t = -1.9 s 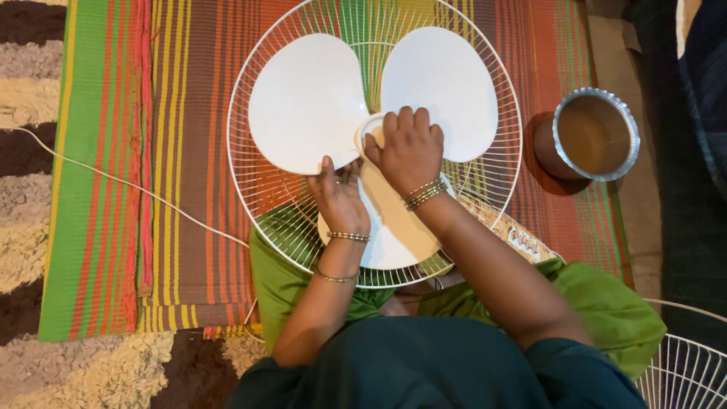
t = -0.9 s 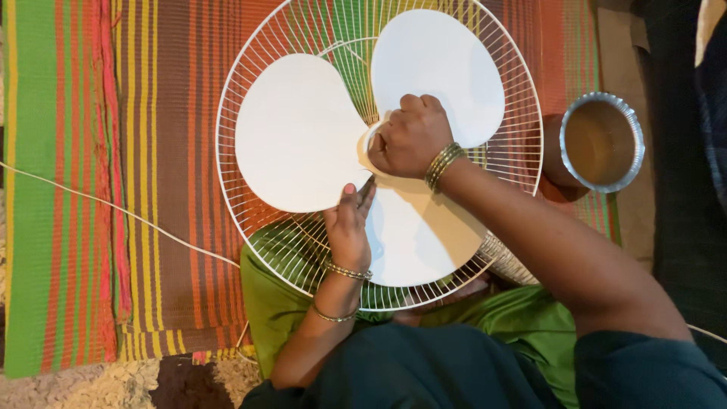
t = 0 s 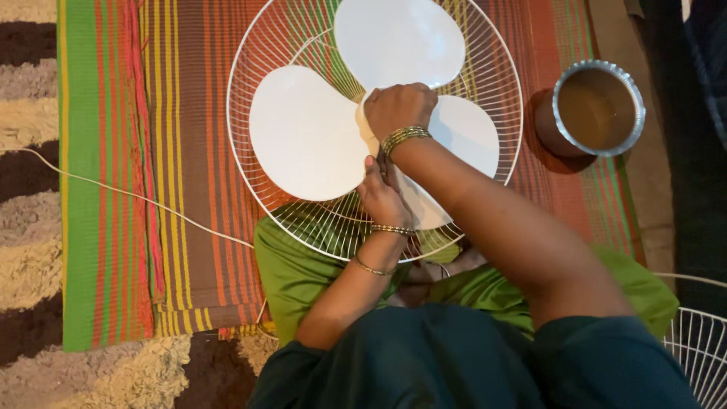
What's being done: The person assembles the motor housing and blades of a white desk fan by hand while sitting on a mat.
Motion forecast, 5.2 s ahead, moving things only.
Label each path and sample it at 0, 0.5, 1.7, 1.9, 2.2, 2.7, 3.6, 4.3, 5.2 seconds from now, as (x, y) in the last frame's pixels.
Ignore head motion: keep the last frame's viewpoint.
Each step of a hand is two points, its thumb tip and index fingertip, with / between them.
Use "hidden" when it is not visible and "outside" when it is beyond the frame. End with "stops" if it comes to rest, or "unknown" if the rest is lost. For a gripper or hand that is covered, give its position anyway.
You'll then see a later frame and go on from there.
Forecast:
white desk fan with blades and rear wire guard: (375, 123) (381, 121) (385, 129) (392, 134) (392, 129) (392, 127) (389, 127) (399, 138) (448, 140)
left hand: (368, 162)/(363, 151) (365, 167)/(368, 154) (345, 161)/(349, 155) (351, 161)/(356, 157) (365, 168)/(372, 166) (384, 183)/(386, 173) (373, 180)/(369, 162) (389, 178)/(374, 159) (372, 162)/(341, 134)
right hand: (379, 91)/(397, 115) (377, 98)/(398, 112) (495, 161)/(505, 169) (511, 164)/(522, 163) (485, 163)/(497, 153) (493, 163)/(490, 156) (497, 172)/(493, 154) (507, 188)/(524, 163) (475, 204)/(483, 189)

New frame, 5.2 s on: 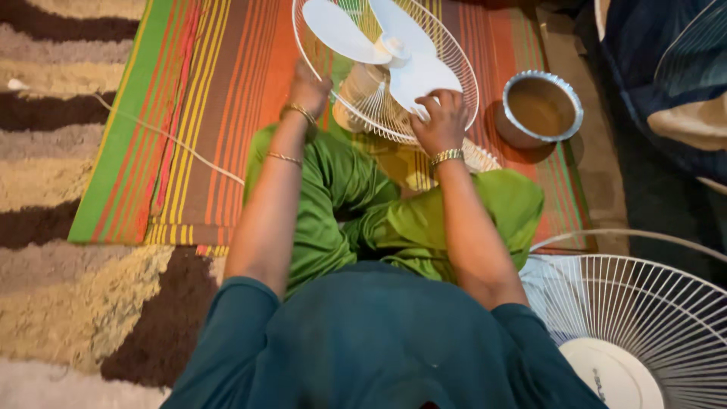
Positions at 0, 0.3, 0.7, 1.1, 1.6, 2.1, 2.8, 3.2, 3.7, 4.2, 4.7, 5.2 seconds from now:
white desk fan with blades and rear wire guard: (386, 59) (386, 46) (377, 31) (379, 36) (372, 40) (374, 37) (377, 38) (378, 36) (382, 34) (373, 33) (342, 42) (346, 48)
left hand: (329, 81)/(306, 58) (348, 72)/(310, 49) (340, 77)/(305, 37) (336, 78)/(308, 36) (323, 61)/(291, 47) (330, 63)/(294, 44) (347, 68)/(308, 45) (358, 72)/(318, 47) (377, 83)/(333, 53) (322, 44)/(301, 37) (249, 82)/(240, 77) (254, 80)/(243, 69)
right hand: (412, 118)/(416, 103) (422, 103)/(429, 93) (410, 70)/(413, 64) (388, 40)/(394, 32) (382, 39)/(399, 38) (402, 37)/(404, 42) (399, 98)/(398, 77) (398, 87)/(399, 60) (403, 83)/(407, 63) (399, 76)/(390, 60) (361, 77)/(352, 60) (361, 84)/(353, 63)

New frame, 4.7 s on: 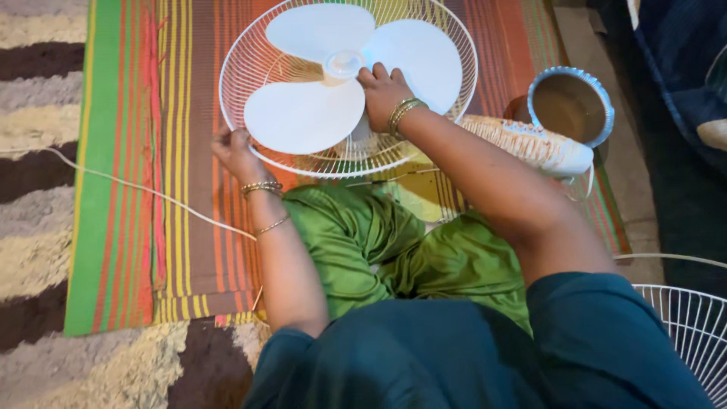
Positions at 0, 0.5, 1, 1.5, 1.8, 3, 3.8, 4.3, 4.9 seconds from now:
white desk fan with blades and rear wire guard: (346, 75) (352, 80) (359, 94) (362, 98) (374, 91) (370, 103) (370, 105) (366, 110) (373, 111)
left hand: (238, 133)/(225, 128) (242, 128)/(227, 115) (246, 142)/(225, 126) (300, 103)/(311, 91) (324, 105)/(345, 96) (362, 133)/(352, 120) (363, 120)/(358, 114) (347, 125)/(347, 125) (358, 129)/(351, 125)
right hand: (377, 118)/(363, 97) (377, 126)/(364, 99) (384, 139)/(382, 113) (387, 135)/(381, 115) (401, 140)/(397, 113) (402, 134)/(393, 117) (401, 134)/(391, 119) (397, 159)/(389, 127) (394, 151)/(387, 120)

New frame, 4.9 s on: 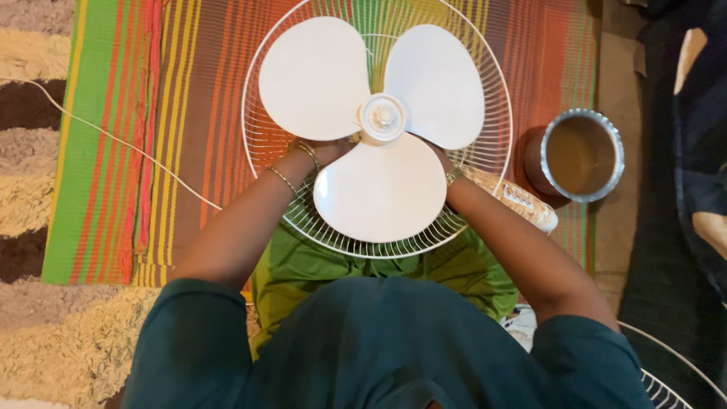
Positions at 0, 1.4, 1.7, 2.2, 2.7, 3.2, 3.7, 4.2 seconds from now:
white desk fan with blades and rear wire guard: (381, 120) (383, 119) (377, 113) (383, 117) (378, 113) (377, 120) (375, 105) (370, 120)
left hand: (359, 140)/(354, 131) (355, 120)/(356, 119) (351, 149)/(344, 134) (358, 126)/(353, 105) (360, 140)/(350, 134) (349, 131)/(351, 132) (348, 123)/(351, 127) (386, 227)/(358, 166)
right hand: (392, 167)/(394, 131) (395, 191)/(389, 154) (398, 165)/(394, 132) (406, 185)/(398, 152) (401, 167)/(396, 133) (403, 165)/(397, 133) (408, 163)/(406, 124) (432, 185)/(424, 177)

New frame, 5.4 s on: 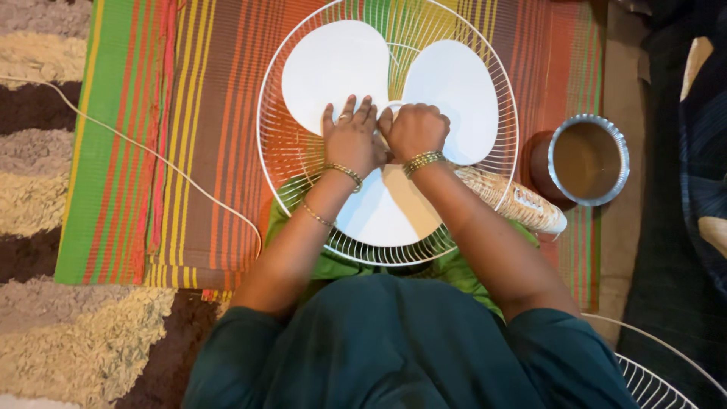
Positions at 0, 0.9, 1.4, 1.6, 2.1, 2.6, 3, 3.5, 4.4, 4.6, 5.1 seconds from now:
white desk fan with blades and rear wire guard: (389, 127) (389, 131) (386, 131) (388, 129) (389, 126) (388, 132) (387, 132) (387, 129) (391, 135) (382, 134) (373, 137)
left hand: (381, 163)/(369, 106) (389, 159)/(368, 131) (385, 205)/(377, 150) (385, 206)/(380, 150) (386, 201)/(387, 156) (386, 165)/(362, 125) (399, 170)/(361, 139) (394, 175)/(356, 151) (371, 146)/(357, 139) (391, 146)/(381, 123) (391, 129)/(367, 124)
right hand: (389, 111)/(411, 125) (385, 119)/(400, 115) (391, 112)/(396, 115) (384, 115)/(393, 117) (387, 119)/(395, 121) (379, 116)/(396, 116) (388, 108)/(405, 121) (386, 112)/(400, 124) (430, 112)/(443, 82) (441, 98)/(457, 72) (449, 102)/(456, 109)

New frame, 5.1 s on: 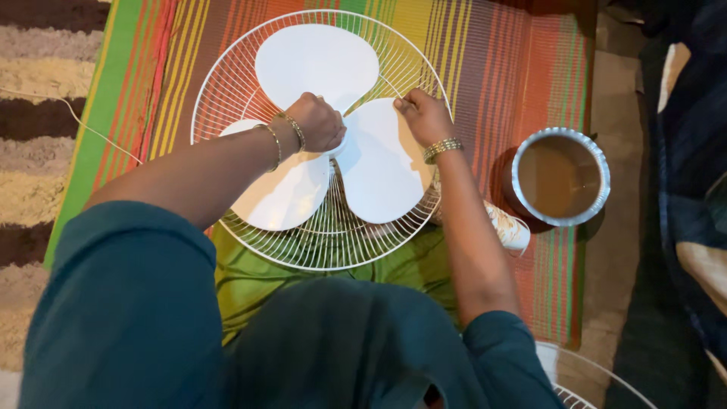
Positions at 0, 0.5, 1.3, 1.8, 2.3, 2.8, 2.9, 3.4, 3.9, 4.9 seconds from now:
white desk fan with blades and rear wire guard: (325, 137) (319, 127) (326, 113) (332, 114) (322, 120) (315, 121) (315, 123) (313, 128) (311, 120) (316, 129)
left hand: (343, 130)/(321, 126) (330, 116)/(314, 123) (343, 89)/(319, 98) (350, 108)/(320, 105) (258, 109)/(259, 111) (293, 125)/(291, 114) (293, 125)/(294, 111) (295, 131)/(302, 106) (291, 122)/(290, 101) (298, 105)/(291, 104)
right hand: (395, 102)/(407, 109) (395, 107)/(406, 115) (321, 218)/(312, 195) (362, 189)/(384, 162) (313, 180)/(331, 141) (302, 181)/(314, 144) (300, 182)/(312, 144) (283, 197)/(297, 154) (284, 193)/(305, 157) (298, 193)/(322, 155)

